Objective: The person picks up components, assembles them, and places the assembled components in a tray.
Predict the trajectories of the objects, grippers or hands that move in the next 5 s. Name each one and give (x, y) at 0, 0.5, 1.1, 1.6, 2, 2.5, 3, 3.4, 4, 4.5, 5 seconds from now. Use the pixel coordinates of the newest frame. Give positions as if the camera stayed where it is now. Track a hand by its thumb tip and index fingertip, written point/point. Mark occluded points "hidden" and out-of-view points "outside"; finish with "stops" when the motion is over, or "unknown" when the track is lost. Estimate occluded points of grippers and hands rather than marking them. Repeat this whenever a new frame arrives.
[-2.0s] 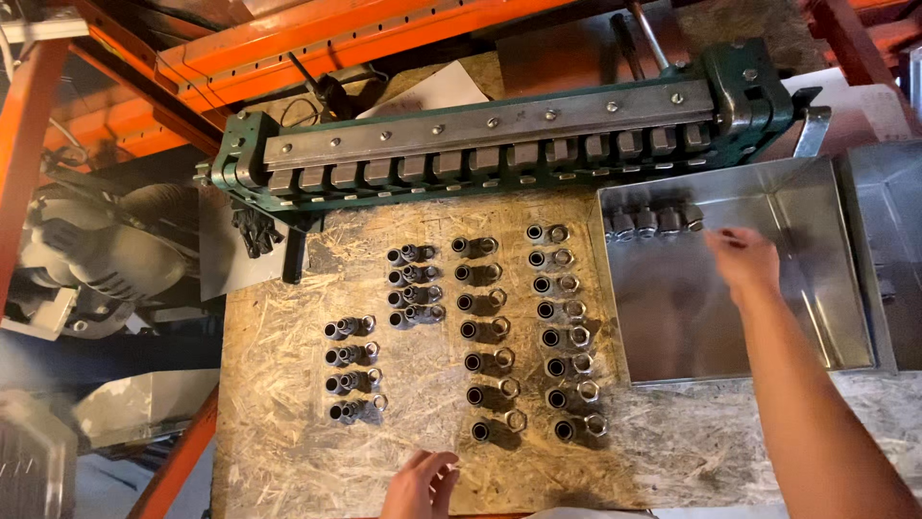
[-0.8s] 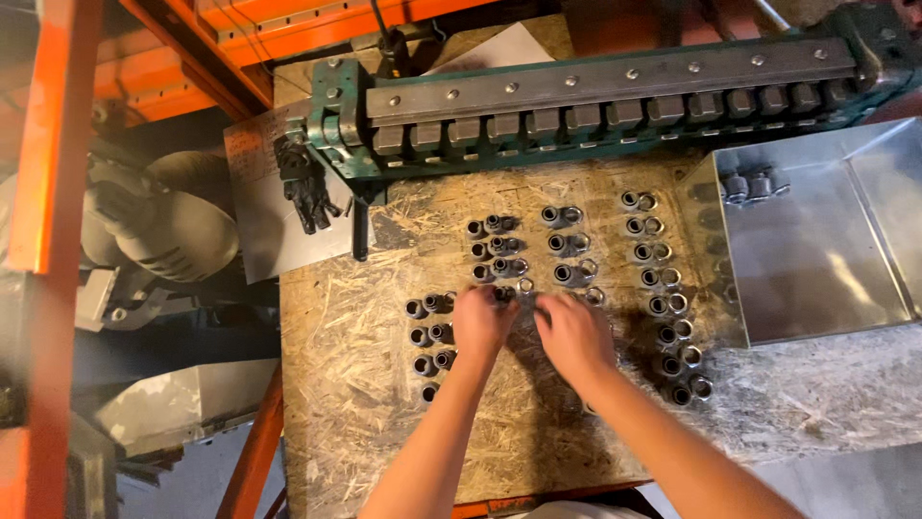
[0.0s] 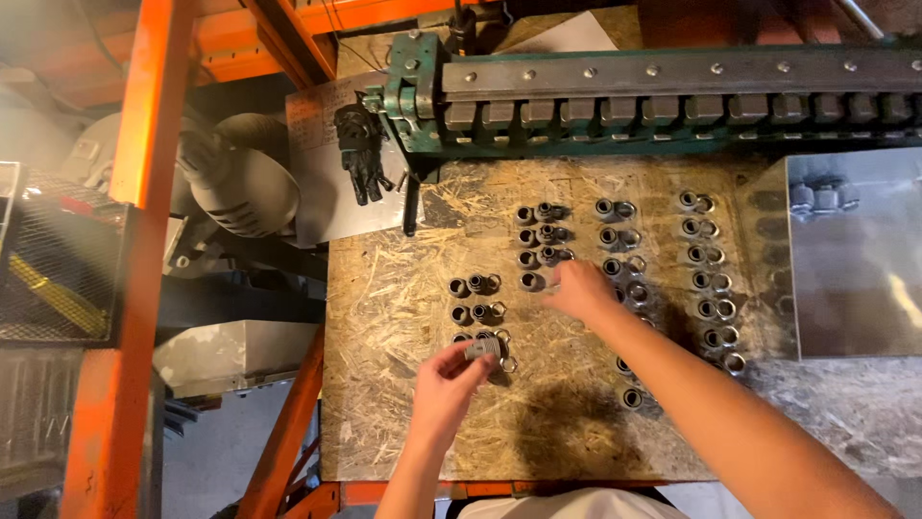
gray threaded connector body: (484, 349) (522, 334) (554, 363) (604, 385) (608, 392) (610, 407) (616, 410) (612, 400) (652, 395) (685, 423) (747, 436)
metal locknut ring: (561, 307) (553, 329) (598, 377) (650, 396) (658, 412) (644, 415) (642, 418) (637, 415) (679, 410) (713, 435) (789, 450)
gray domed cap nut: (532, 283) (532, 283) (532, 283) (532, 283) (532, 283) (532, 283) (532, 283) (522, 280) (628, 376) (684, 432) (747, 443)
left hand: (495, 361)/(490, 350) (533, 345)/(525, 329) (557, 370)/(565, 354) (623, 418)/(612, 366) (626, 424)/(618, 369) (632, 437)/(623, 388) (625, 431)/(624, 396) (537, 279)/(509, 300) (615, 390)/(624, 345) (682, 448)/(679, 398) (740, 439)/(747, 448)
right hand: (551, 303)/(568, 298) (562, 328)/(545, 318) (602, 399)/(593, 357) (680, 381)/(639, 354) (751, 441)/(705, 320) (643, 420)/(634, 382) (639, 428)/(624, 397) (647, 419)/(632, 389) (689, 421)/(671, 385) (704, 434)/(691, 394) (767, 455)/(753, 420)

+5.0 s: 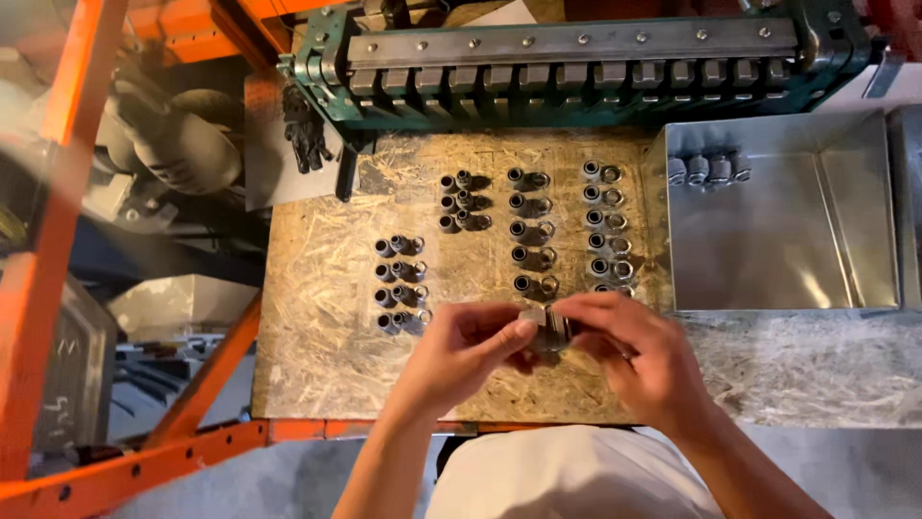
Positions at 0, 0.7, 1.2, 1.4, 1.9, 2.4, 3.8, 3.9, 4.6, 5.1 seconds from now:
gray threaded connector body: (552, 330) (651, 326) (657, 318) (667, 313) (678, 322) (679, 325) (701, 313) (703, 313) (709, 307) (755, 222)
metal locknut ring: (563, 330) (639, 321) (640, 315) (648, 312) (655, 317) (656, 320) (671, 312) (677, 314) (684, 314) hidden
gray domed cap nut: (534, 327) (644, 332) (650, 316) (660, 311) (668, 321) (667, 328) (681, 311) (688, 314) (694, 306) (750, 219)
left hand: (535, 327)/(553, 342) (629, 350)/(649, 325) (635, 313)/(613, 281) (652, 354)/(649, 258) (657, 352)/(667, 293) (648, 351)/(653, 294) (662, 335)/(652, 291) (668, 342)/(680, 301) (671, 319)/(691, 290) (668, 309)/(649, 286)
right hand: (569, 348)/(556, 316) (651, 317)/(621, 302) (658, 321)/(630, 295) (666, 321)/(639, 289) (673, 330)/(655, 295) (666, 333)/(649, 299) (687, 327)/(673, 285) (679, 317)/(657, 291) (684, 316)/(652, 294) (718, 231)/(725, 225)

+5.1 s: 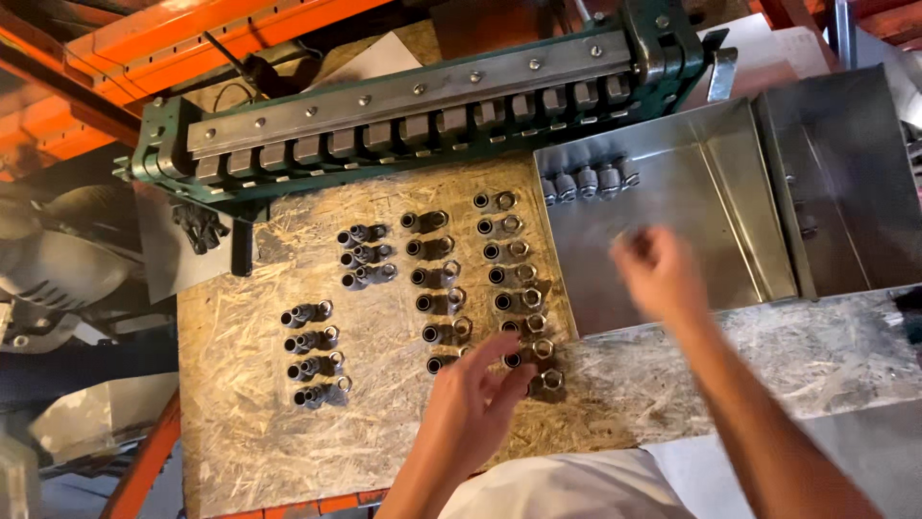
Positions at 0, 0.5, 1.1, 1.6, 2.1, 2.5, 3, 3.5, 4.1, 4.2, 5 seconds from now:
gray threaded connector body: (630, 242) (659, 167) (644, 166) stops
gray domed cap nut: (625, 239) (658, 163) (642, 162) stops
gray threaded connector body: (364, 274) (364, 274) (364, 274) (367, 269) (342, 363) (276, 458) (199, 407) (210, 436) (227, 464) (232, 463) (207, 479)
metal locknut ring: (388, 270) (388, 270) (388, 270) (388, 270) (388, 270) (359, 303) (310, 359) (270, 424) (281, 447) (282, 449) (298, 439)
left hand: (531, 369)/(522, 338) (474, 393)/(475, 384) (444, 388)/(449, 378) (387, 274)/(365, 272) (368, 359)/(367, 351) (312, 457)/(323, 447) (246, 414)/(262, 381) (257, 433)/(278, 400) (270, 451)/(296, 414) (271, 451)/(300, 408) (276, 475)/(273, 424)
right hand: (607, 249)/(618, 238) (652, 160)/(670, 176) (675, 185)/(676, 199) (673, 321)/(681, 318) (402, 304)/(395, 296) (423, 271)/(420, 252) (317, 375)/(326, 348) (301, 440)/(283, 399) (320, 462)/(301, 427) (321, 461)/(299, 430) (318, 441)/(320, 393)

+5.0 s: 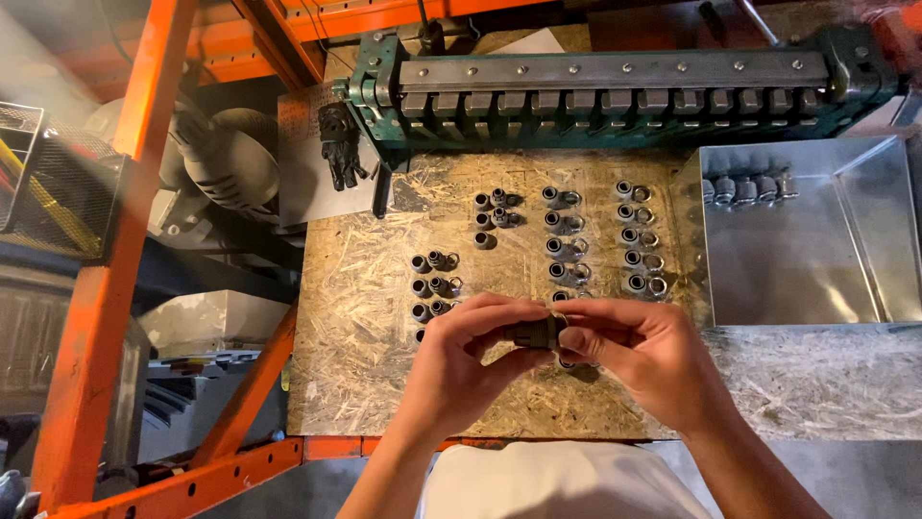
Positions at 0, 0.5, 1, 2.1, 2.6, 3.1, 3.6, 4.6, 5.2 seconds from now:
gray threaded connector body: (534, 333) (528, 331) (530, 330) (523, 321) (523, 317) (529, 330) (526, 311) (535, 318) (546, 321)
right hand: (568, 341)/(556, 305) (569, 354)/(556, 305) (566, 333)/(557, 310) (591, 328)/(570, 272) (572, 333)/(565, 284) (559, 342)/(535, 343) (569, 312)/(545, 330) (563, 327)/(551, 327) (567, 319)/(568, 354)

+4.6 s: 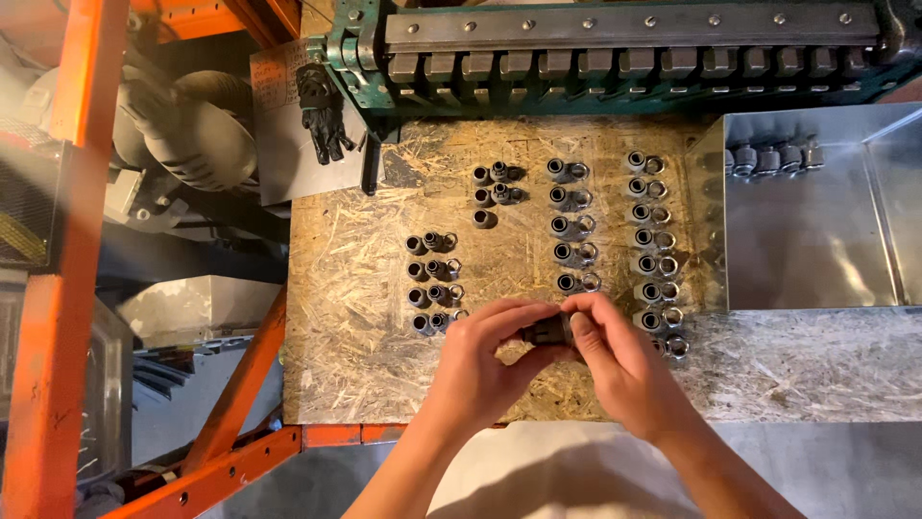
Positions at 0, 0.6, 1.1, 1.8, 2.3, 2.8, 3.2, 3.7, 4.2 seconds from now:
gray threaded connector body: (547, 330) (558, 329) (559, 290) (574, 255) (562, 288) (594, 336) (603, 348) (607, 375) (634, 383)
metal locknut ring: (568, 329) (572, 332) (571, 298) (590, 268) (579, 292) (597, 321) (602, 329) (599, 349) (623, 357)
gray domed cap nut: (484, 219) (484, 219) (484, 219) (534, 248) (541, 285) (568, 328) (572, 334) (579, 361) (608, 372)
left hand: (561, 348)/(559, 316) (562, 349)/(562, 317) (533, 283)/(542, 268) (534, 269)/(539, 242) (549, 305)/(542, 263) (559, 349)/(570, 310) (558, 376)/(565, 274) (565, 335)/(575, 352) (589, 379)/(614, 361)
right hand: (573, 324)/(559, 322) (576, 314)/(575, 349) (559, 307)/(557, 298) (573, 294)/(587, 265) (563, 320)/(576, 277) (574, 347)/(578, 304) (580, 358)/(590, 310) (576, 373)/(588, 325) (603, 372)/(598, 327)

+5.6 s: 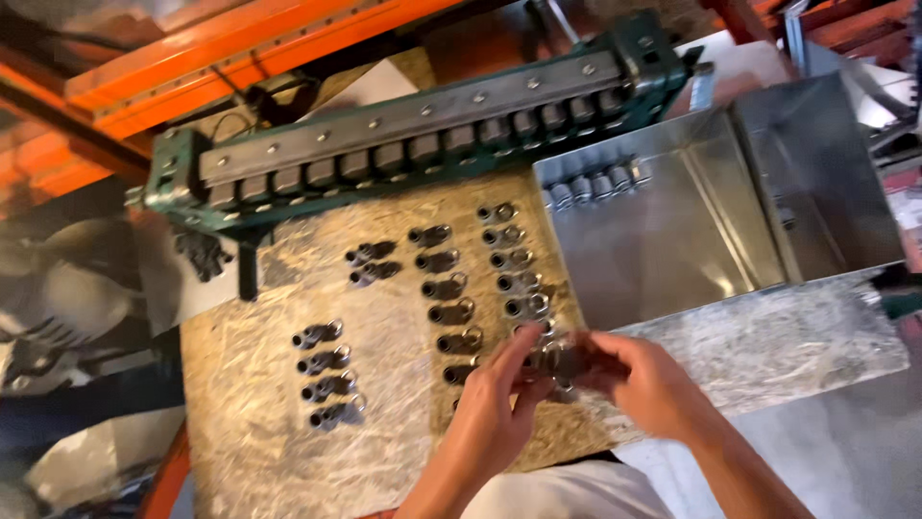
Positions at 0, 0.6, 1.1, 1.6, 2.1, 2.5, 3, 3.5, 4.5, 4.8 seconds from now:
gray threaded connector body: (568, 360) (678, 171) (659, 166) stops
metal locknut ring: (575, 362) (633, 234) (662, 172) stops
gray domed cap nut: (558, 360) (674, 166) (657, 163) stops
gray threaded connector body: (369, 271) (369, 271) (369, 271) (378, 267) (316, 379) (257, 394) (213, 384) (241, 434) (227, 475) (231, 466)
metal locknut ring: (390, 268) (390, 268) (390, 268) (390, 268) (370, 292) (348, 319) (309, 366) (307, 417) (325, 427) (316, 424)
left hand: (542, 389)/(547, 334) (516, 410)/(515, 385) (476, 395)/(478, 382) (394, 275)/(374, 268) (343, 385)/(338, 372) (292, 399)/(293, 379) (262, 390)/(275, 364) (285, 421)/(314, 391) (284, 466)/(302, 413) (284, 460)/(302, 406)
right hand: (576, 377)/(564, 342) (659, 177)/(684, 175) (687, 184)/(684, 196) (604, 303)/(605, 297) (406, 268)/(414, 267) (399, 278)/(414, 274) (310, 387)/(302, 351) (317, 439)/(293, 416) (337, 433)/(348, 456) (342, 430)/(344, 363)

